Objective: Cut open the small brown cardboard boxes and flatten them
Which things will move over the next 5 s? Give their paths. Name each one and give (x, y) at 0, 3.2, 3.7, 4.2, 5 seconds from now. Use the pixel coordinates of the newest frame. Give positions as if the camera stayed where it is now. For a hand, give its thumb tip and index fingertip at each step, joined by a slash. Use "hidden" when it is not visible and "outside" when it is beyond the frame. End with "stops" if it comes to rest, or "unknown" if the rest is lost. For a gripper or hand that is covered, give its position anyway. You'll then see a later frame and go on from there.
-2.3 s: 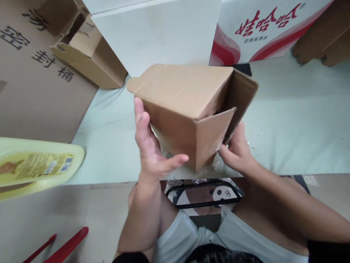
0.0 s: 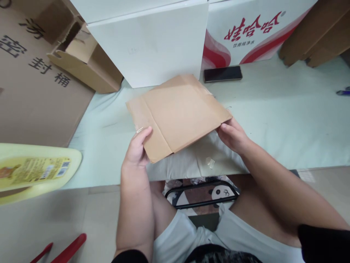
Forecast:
small brown cardboard box: (179, 117) hidden hidden (193, 146) (173, 120)

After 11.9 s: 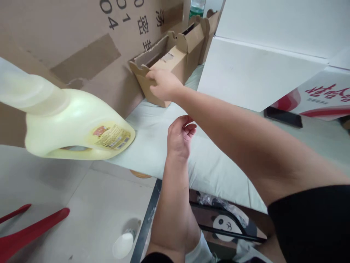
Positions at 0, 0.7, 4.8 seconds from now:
small brown cardboard box with torn flap: (160, 73) (194, 113) hidden
left hand: (185, 115)/(186, 119) (148, 127)/(147, 130) unknown
right hand: (152, 87)/(147, 84) (233, 117)/(229, 120) (306, 162)/(304, 156)

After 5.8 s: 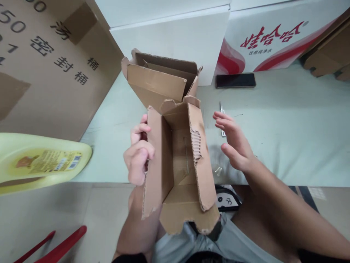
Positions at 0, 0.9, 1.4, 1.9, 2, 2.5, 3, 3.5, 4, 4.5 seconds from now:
small brown cardboard box with torn flap: (179, 164) (194, 158) (183, 155) (186, 160) (188, 160) (184, 164) (162, 111) (192, 133) (205, 135) (195, 148)
left hand: (143, 148)/(147, 163) (150, 148)/(151, 160) (145, 158)/(152, 170) (135, 129)/(144, 127) (143, 129)/(149, 128) (152, 136)/(163, 131) (126, 125)/(148, 126) (188, 165)/(181, 167) (211, 160)/(197, 181) (86, 199)/(119, 199)
right hand: (219, 147)/(211, 123) (259, 182)/(231, 167) (212, 192)/(221, 190) (215, 166)/(233, 154) (214, 170)/(226, 153) (219, 186)/(199, 160) (206, 166)/(207, 134) (229, 146)/(222, 125) (245, 118)/(243, 117) (228, 145)/(218, 132)

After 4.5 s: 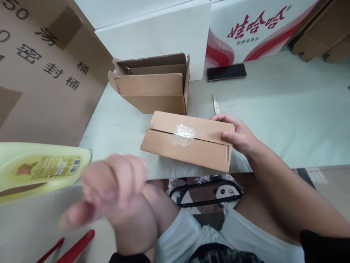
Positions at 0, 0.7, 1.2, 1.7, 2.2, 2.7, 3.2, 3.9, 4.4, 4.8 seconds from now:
white utility knife: (216, 106) (216, 110) (227, 95) (231, 95) (212, 132) (216, 134) (213, 134) (205, 136) (232, 130) (230, 131)
small brown cardboard box with torn flap: (189, 141) (188, 149) (189, 145) (190, 142) (189, 143) (189, 143) (189, 143) (188, 144) (191, 142) (191, 143)
left hand: (76, 190)/(112, 191) (161, 145)/(165, 141) (158, 139)/(160, 136) (160, 139)/(161, 138) (163, 138)/(160, 135) (163, 142)/(161, 135) stops
right hand: (218, 134)/(210, 124) (216, 124)/(215, 122) (229, 108)/(229, 102) (242, 112)/(253, 108) (228, 133)/(239, 129) (233, 129)/(246, 130) (229, 128)/(242, 130) (222, 132)/(227, 134) (251, 129)/(263, 124) (247, 133)/(268, 130)

